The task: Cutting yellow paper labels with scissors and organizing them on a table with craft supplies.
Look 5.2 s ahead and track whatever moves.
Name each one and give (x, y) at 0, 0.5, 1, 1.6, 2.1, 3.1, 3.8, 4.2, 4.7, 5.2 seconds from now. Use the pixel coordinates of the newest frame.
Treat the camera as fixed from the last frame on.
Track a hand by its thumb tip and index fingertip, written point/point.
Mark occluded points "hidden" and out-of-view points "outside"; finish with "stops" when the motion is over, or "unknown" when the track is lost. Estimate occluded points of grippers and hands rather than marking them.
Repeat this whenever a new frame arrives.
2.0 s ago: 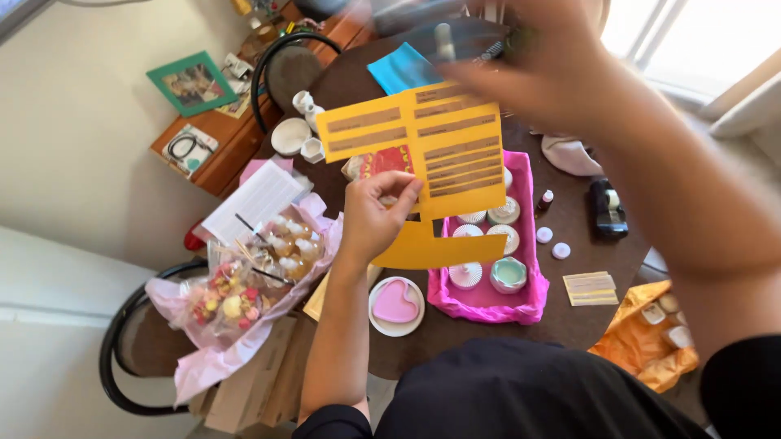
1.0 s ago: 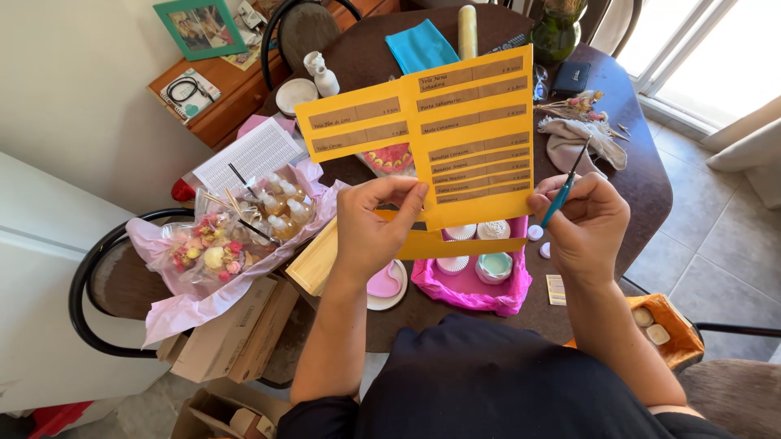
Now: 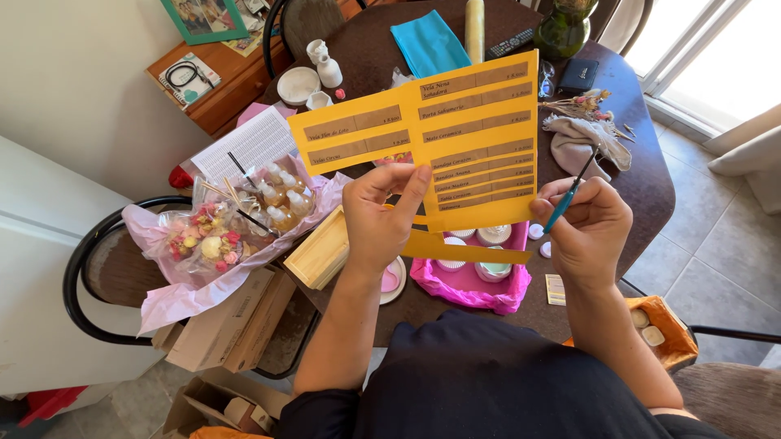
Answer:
yellow label sheet: (442, 149) (442, 146) (444, 145) (442, 147) (444, 148) (471, 149) (472, 149) (470, 150) (459, 149) (460, 149)
blue-handled scissors: (570, 194) (569, 193) (569, 191) (568, 191) (568, 192) (564, 186) (555, 177) (556, 178) (555, 185) (556, 185)
left hand: (431, 169)/(432, 170) (435, 174)/(431, 168) (437, 184)/(431, 163) (438, 185)/(431, 162) (436, 185)/(429, 161) (445, 177)/(428, 161) (452, 183)/(443, 166) (451, 188)/(444, 193) (444, 184)/(433, 193) (446, 187)/(435, 196)

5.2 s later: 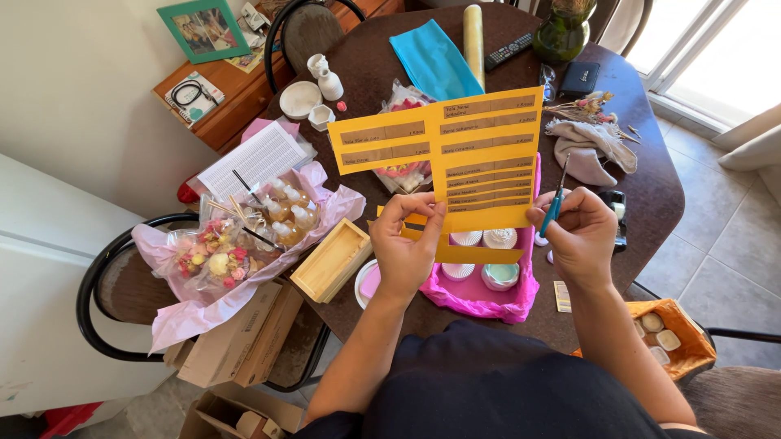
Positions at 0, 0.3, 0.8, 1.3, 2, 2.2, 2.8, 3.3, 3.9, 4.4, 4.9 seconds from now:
yellow label sheet: (459, 165) (459, 165) (460, 166) (468, 176) (393, 164) (380, 145) (373, 34) (413, 72) (380, 83) stops
blue-handled scissors: (558, 198) (559, 198) (559, 200) (559, 204) (592, 227) (584, 228) (591, 259) (590, 293) (568, 235) stops
left hand: (445, 206)/(435, 215) (445, 207)/(434, 218) (446, 208)/(436, 219) (451, 203)/(444, 203) (377, 167)/(369, 158) (369, 149)/(360, 138) (337, 43)/(341, 38) (395, 55)/(385, 56) (356, 253)/(362, 257) (461, 310)/(436, 261) (456, 309)/(435, 272)
right hand: (523, 210)/(552, 214) (524, 211)/(553, 215) (526, 211)/(555, 216) (537, 216)/(553, 212) (579, 242)/(586, 244) (574, 242)/(580, 244) (577, 266)/(579, 282) (577, 300)/(584, 319) (569, 254)/(586, 246) (505, 321)/(538, 280) (502, 314)/(530, 276)

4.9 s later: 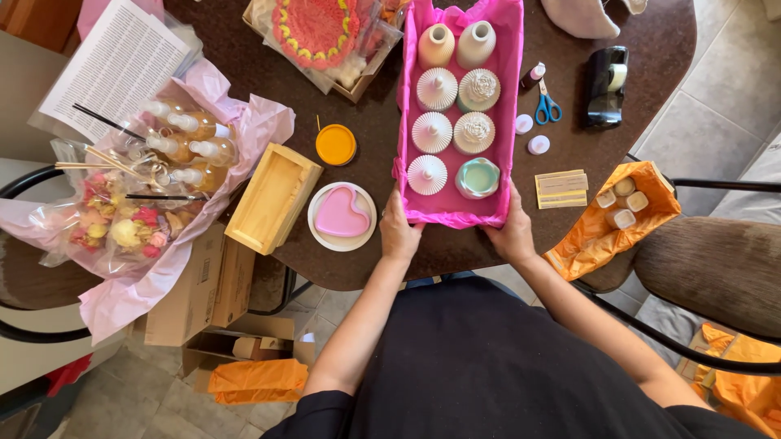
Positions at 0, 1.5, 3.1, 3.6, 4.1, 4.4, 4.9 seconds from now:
yellow label sheet: outside outside outside outside (313, 148) (378, 177) (421, 202)
stack of cut yellow labels: (561, 189) (547, 197) hidden hidden (553, 188) stops
left hand: (426, 220)/(398, 185) (473, 235)/(465, 205) unknown
right hand: (477, 223)/(508, 177) (573, 190)/(582, 187) outside outside (391, 308)/(367, 289) (494, 220)/(505, 213) (505, 226)/(509, 218)

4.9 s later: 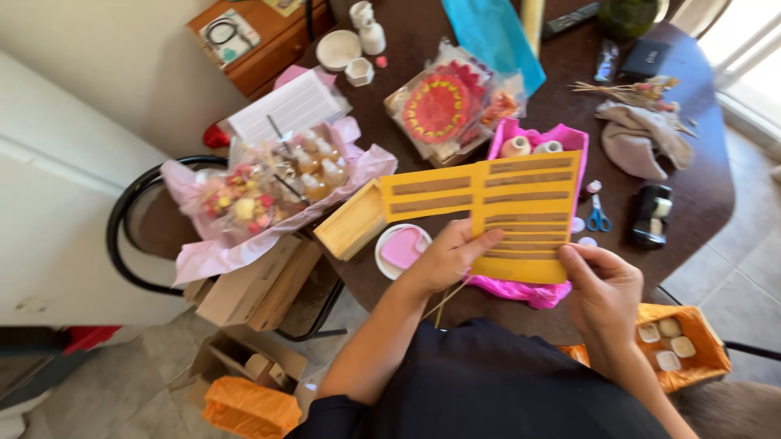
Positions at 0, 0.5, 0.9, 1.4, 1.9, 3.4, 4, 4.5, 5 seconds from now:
yellow label sheet: (503, 213) (502, 216) (404, 190) (423, 198) (422, 206) (445, 228) (439, 230) (534, 25) (518, 9)
left hand: (502, 235)/(520, 225) (508, 227)/(519, 235) (458, 206)/(439, 224) (453, 210)/(454, 227) (443, 218)/(450, 228) (448, 242)/(463, 237) (449, 229)/(427, 259) (390, 172)/(385, 154) (369, 212)/(376, 208)
right hand: (564, 250)/(568, 247) (564, 250)/(569, 246) (618, 242)/(624, 230) (522, 241)/(537, 217) (527, 244)/(539, 217) (523, 241)/(539, 215) (477, 269)/(475, 249) (547, 58)/(546, 59) (524, 48)/(534, 51)

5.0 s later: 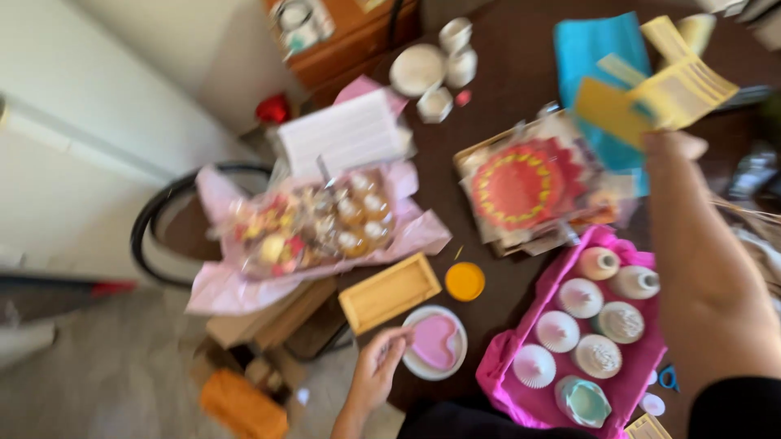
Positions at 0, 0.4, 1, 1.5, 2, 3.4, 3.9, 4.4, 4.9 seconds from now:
yellow label sheet: (657, 85) (624, 152) (624, 152) (624, 152) (624, 152) hidden hidden hidden hidden
rectangular wooden box: (389, 293) (389, 293) (390, 297) (397, 298) (396, 311) stops
left hand: (401, 342)/(411, 330) (369, 348)/(350, 321) (373, 337)/(331, 293) (377, 334)/(347, 287) (371, 356)/(352, 338) (389, 398)/(384, 397) (373, 403)/(384, 423) (407, 387)/(411, 417) (406, 384)/(410, 416)
right hand: (648, 136)/(658, 138) (654, 250)/(672, 239) outside/(624, 431) outside outside outside outside outside outside

